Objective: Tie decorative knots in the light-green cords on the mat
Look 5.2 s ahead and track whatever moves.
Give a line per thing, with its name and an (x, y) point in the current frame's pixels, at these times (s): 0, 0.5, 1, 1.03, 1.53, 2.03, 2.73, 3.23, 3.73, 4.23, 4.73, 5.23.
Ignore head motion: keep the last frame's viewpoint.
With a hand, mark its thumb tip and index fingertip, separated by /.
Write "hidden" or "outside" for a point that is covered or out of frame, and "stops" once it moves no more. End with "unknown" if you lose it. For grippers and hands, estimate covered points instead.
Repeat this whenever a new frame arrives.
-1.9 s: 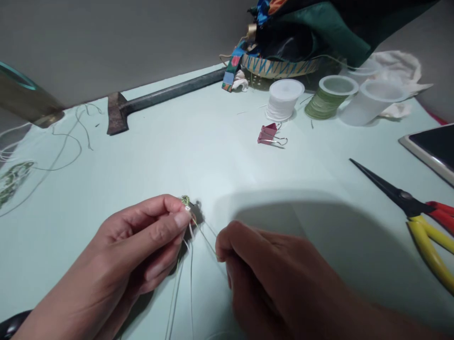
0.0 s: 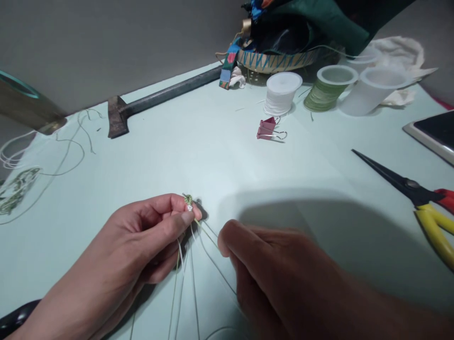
knotted light-green and white cords: (191, 211) (191, 210) (188, 212) (189, 212) (186, 212) (188, 212) (192, 213) (175, 227) (188, 215) (188, 214) (184, 215) (185, 216)
left hand: (206, 216)/(197, 226) (199, 208)/(193, 232) (201, 217)/(192, 239) (201, 216)/(191, 241) (195, 214)/(187, 234) (206, 222)/(189, 241) (202, 216)/(178, 241) (202, 221)/(171, 243) (208, 221)/(178, 239) (205, 233)/(190, 235) (205, 228)/(182, 236) (211, 233)/(194, 248)

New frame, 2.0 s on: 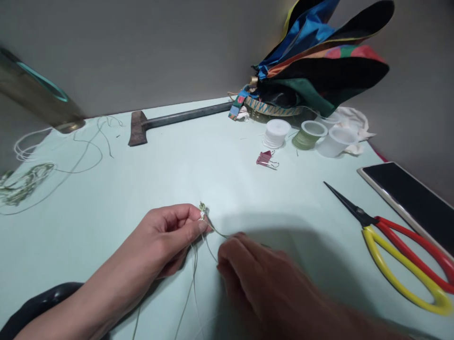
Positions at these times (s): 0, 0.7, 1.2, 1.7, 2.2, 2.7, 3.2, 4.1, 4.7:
knotted light-green and white cords: (203, 216) (203, 218) (199, 225) (202, 219) (201, 218) (200, 218) (202, 219) (201, 216) (202, 215)
left hand: (217, 225)/(201, 240) (216, 220)/(194, 239) (217, 224)/(189, 240) (219, 225)/(193, 238) (214, 235)/(199, 237) (215, 231)/(194, 237) (221, 234)/(205, 247) (192, 243)/(202, 245) (215, 237)/(228, 244)
right hand: (239, 273)/(224, 281) (248, 277)/(243, 294) (290, 236)/(277, 257) (236, 223)/(221, 235) (223, 229)/(205, 230) (225, 221)/(212, 222) (221, 231)/(211, 210) (222, 225)/(208, 216) (221, 237)/(201, 207)

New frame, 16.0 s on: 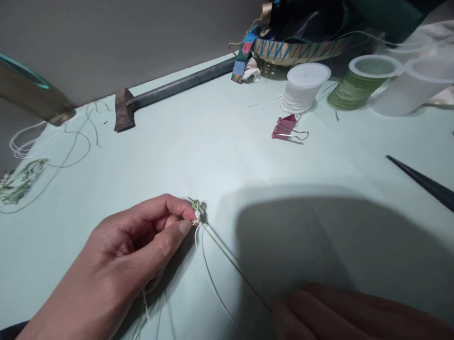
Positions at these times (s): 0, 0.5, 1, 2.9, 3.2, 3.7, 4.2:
knotted light-green and white cords: (198, 220) (199, 221) (202, 229) hidden (199, 222) (200, 221) (198, 226)
left hand: (184, 214)/(189, 223) (205, 213)/(199, 219) (184, 251)/(197, 234) unknown

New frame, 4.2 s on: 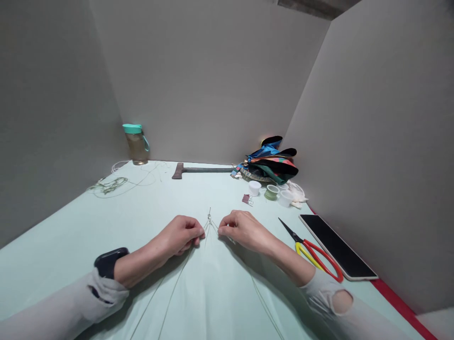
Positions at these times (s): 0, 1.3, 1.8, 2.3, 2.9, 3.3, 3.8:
left hand: (209, 228)/(207, 226) (217, 223)/(216, 225) (215, 236)/(210, 237) (190, 209)/(188, 206) (216, 227)/(211, 234) (214, 228)/(213, 239) (214, 244)/(206, 248)

